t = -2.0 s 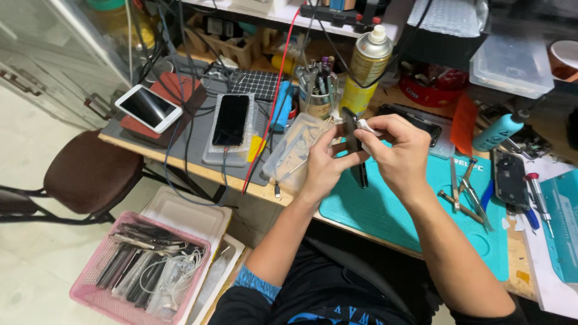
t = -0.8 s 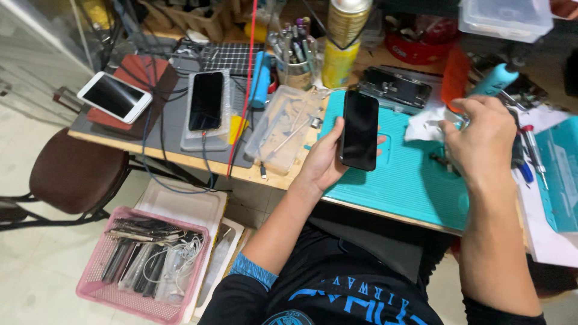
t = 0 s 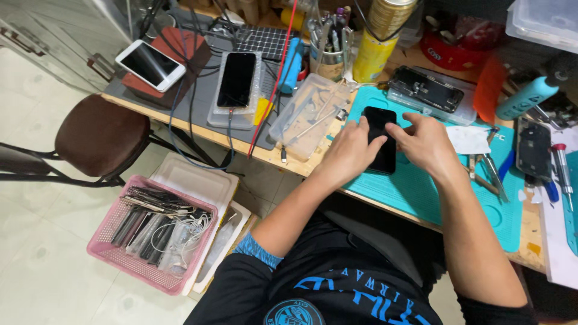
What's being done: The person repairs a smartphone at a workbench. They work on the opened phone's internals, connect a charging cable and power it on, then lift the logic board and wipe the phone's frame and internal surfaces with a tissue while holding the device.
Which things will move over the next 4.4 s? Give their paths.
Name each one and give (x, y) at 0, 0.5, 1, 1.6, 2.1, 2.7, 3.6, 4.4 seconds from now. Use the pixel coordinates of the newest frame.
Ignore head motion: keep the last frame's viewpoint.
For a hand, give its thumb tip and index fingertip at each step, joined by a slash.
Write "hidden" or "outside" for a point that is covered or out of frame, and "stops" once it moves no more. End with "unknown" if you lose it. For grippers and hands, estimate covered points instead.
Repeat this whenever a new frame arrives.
black smartphone: (379, 140) (337, 122) (337, 122) (337, 122) (337, 122) (387, 146) (394, 77) (388, 65)
black charging cable: hidden hidden (192, 42) (332, 84) (425, 134) (364, 182) (366, 166) (360, 164)
left hand: (385, 139)/(363, 119) (178, 82)/(142, 65) (144, 51)/(146, 45) (324, 63)/(339, 65) (326, 122)/(308, 125) (398, 136)/(374, 90) (389, 56)/(387, 53) (385, 43)/(371, 35)
right hand: (389, 127)/(406, 114) (238, 88)/(242, 76) (182, 113)/(185, 111) (350, 94)/(318, 99) (481, 140)/(478, 137) (424, 150)/(420, 147) (419, 132)/(425, 133) (402, 116)/(411, 123)

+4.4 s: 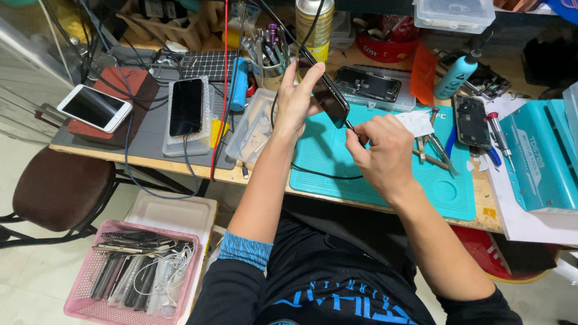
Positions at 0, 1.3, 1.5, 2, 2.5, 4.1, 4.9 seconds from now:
black smartphone: (325, 88) (336, 134) (334, 128) (328, 122) (318, 50) (331, 108) (328, 86)
white tissue: (415, 122) (377, 104) (354, 109) (335, 91) (329, 40) (341, 77) hidden
black charging cable: (327, 176) (323, 205) stops
black foam sheet: (348, 226) (348, 226) (348, 226) (348, 226) (344, 214) (358, 199) (358, 199)
left hand: (319, 67)/(307, 59) (351, 134)/(329, 93) (345, 129)/(323, 80) (340, 103)/(338, 66) (375, 77)/(379, 40) (332, 49)/(334, 39) (339, 105)/(336, 100)
right hand: (348, 132)/(358, 137) (385, 108)/(394, 110) (362, 107)/(370, 108) (341, 89)/(338, 78) (410, 227)/(385, 199) (346, 88)/(343, 72) outside

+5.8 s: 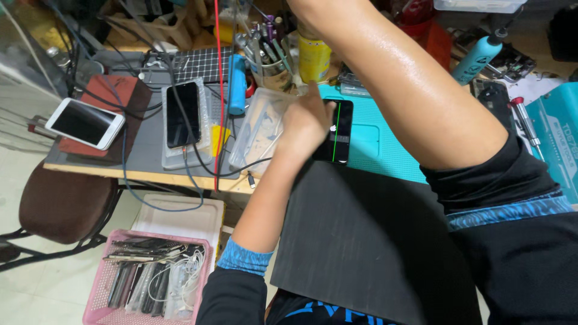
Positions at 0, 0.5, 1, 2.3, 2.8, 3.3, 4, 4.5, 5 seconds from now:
black smartphone: (336, 132) (332, 128) (332, 128) (329, 127) (330, 127) (338, 131) (358, 49) (369, 77) (347, 54)
white tissue: hidden hidden hidden (330, 103) (324, 133) (362, 122) (402, 28) (362, 38) (327, 76)
black charging cable: (248, 166) (248, 166) (248, 166) (248, 166) (248, 166) (248, 166) (380, 199) (363, 189) (360, 178)
left hand: (334, 104)/(311, 83) (361, 161)/(357, 153) (375, 196)/(372, 196) (322, 88)/(319, 88) (318, 91)/(311, 95) (333, 114)/(313, 91) (345, 50)/(379, 47) (341, 51)/(383, 61) (314, 52)/(368, 65)

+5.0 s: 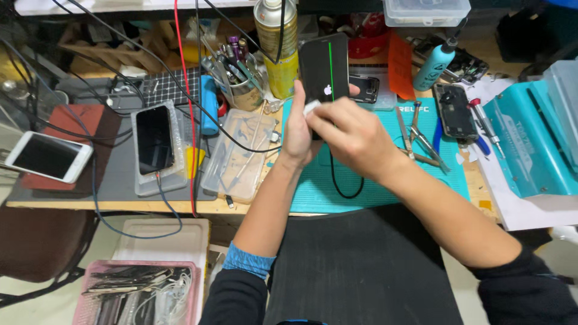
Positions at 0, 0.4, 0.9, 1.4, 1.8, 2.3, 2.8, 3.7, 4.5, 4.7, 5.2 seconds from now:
black smartphone: (326, 85) (320, 88) (328, 82) (331, 75) (336, 75) (318, 67) (342, 84) (307, 56) (289, 47) stops
white tissue: (312, 108) (314, 110) (364, 101) (366, 157) stops
black charging cable: (350, 197) (345, 197) (367, 189) (376, 186) (361, 190) (343, 192) (339, 192) (341, 183) (352, 170) stops
curved metal tweezers: (428, 147) (428, 147) (428, 147) (428, 147) (428, 147) (428, 147) (428, 147) (414, 85) (365, 80) stops
left hand: (298, 86)/(346, 94) (293, 89)/(333, 88) (304, 82)/(343, 75) (322, 88)/(340, 67) (301, 81)/(336, 73) (280, 74)/(316, 68) (316, 75)/(339, 77) (270, 58)/(300, 55) (269, 67)/(276, 44) (268, 68)/(277, 46) (263, 66)/(274, 46)
right hand: (324, 116)/(312, 106) (327, 121)/(314, 108) (375, 112)/(370, 103) (340, 126)/(355, 82) (383, 102)/(373, 87) (367, 83)/(353, 77) (432, 113)/(434, 107) (410, 91)/(414, 85) (332, 86)/(336, 91) (331, 84)/(335, 91) (328, 86)/(329, 89)

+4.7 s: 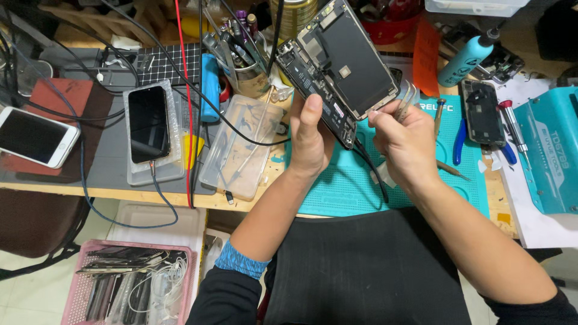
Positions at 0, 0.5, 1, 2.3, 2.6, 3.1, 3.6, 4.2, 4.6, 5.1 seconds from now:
black smartphone: (334, 74) (332, 72) (330, 72) (307, 86) (318, 86) (301, 82) (314, 85) (315, 84) (313, 85) (310, 85)
black charging cable: (384, 196) (384, 197) (385, 197) (367, 205) (368, 209) (368, 209) (367, 211) (369, 212) (364, 213) (363, 212)
curved metal tweezers: (403, 104) (401, 107) (397, 112) (370, 145) (354, 169) (386, 130) (394, 137) stops
left hand: (314, 99)/(321, 70) (310, 97)/(319, 72) (308, 100)/(317, 74) (277, 86)/(318, 63) (284, 81)/(334, 50) (262, 84)/(314, 45) (280, 94)/(324, 40) (286, 90)/(331, 51) (280, 91)/(331, 56) (276, 89)/(328, 54)
right hand: (372, 114)/(376, 121) (370, 115)/(370, 119) (368, 117)/(368, 120) (353, 128)/(362, 127) (353, 133)/(362, 133) (354, 133)/(348, 140) (360, 130)/(358, 137) (365, 127)/(362, 136) (360, 126)/(357, 134) (359, 127)/(356, 135)

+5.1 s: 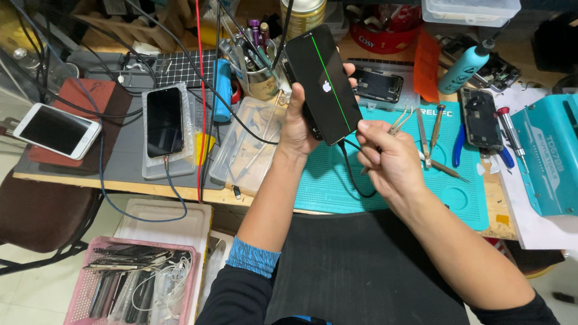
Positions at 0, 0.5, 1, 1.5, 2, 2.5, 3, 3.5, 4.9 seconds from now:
black smartphone: (323, 86) (322, 85) (322, 84) (320, 83) (320, 82) (321, 81) (323, 82) (321, 83) (347, 94)
black charging cable: (367, 196) (367, 195) (367, 195) (366, 192) (364, 189) (364, 190) (262, 140) (364, 189) (376, 207)
curved metal tweezers: (395, 128) (389, 130) (388, 130) (381, 131) (377, 134) (375, 137) (373, 142) (383, 136) hidden
left hand: (295, 88)/(339, 61) (294, 90)/(338, 59) (296, 90)/(338, 59) (297, 89)/(336, 57) (295, 88)/(336, 58) (296, 86)/(335, 58) (300, 87)/(338, 58) (295, 90)/(335, 56) (316, 81)/(367, 79)
right hand: (365, 123)/(362, 130) (357, 128)/(356, 135) (359, 125)/(356, 132) (352, 128)/(350, 137) (348, 131)/(345, 140) (344, 133)/(342, 143) (344, 133)/(340, 143) (352, 130)/(350, 140) (361, 137)/(380, 106)

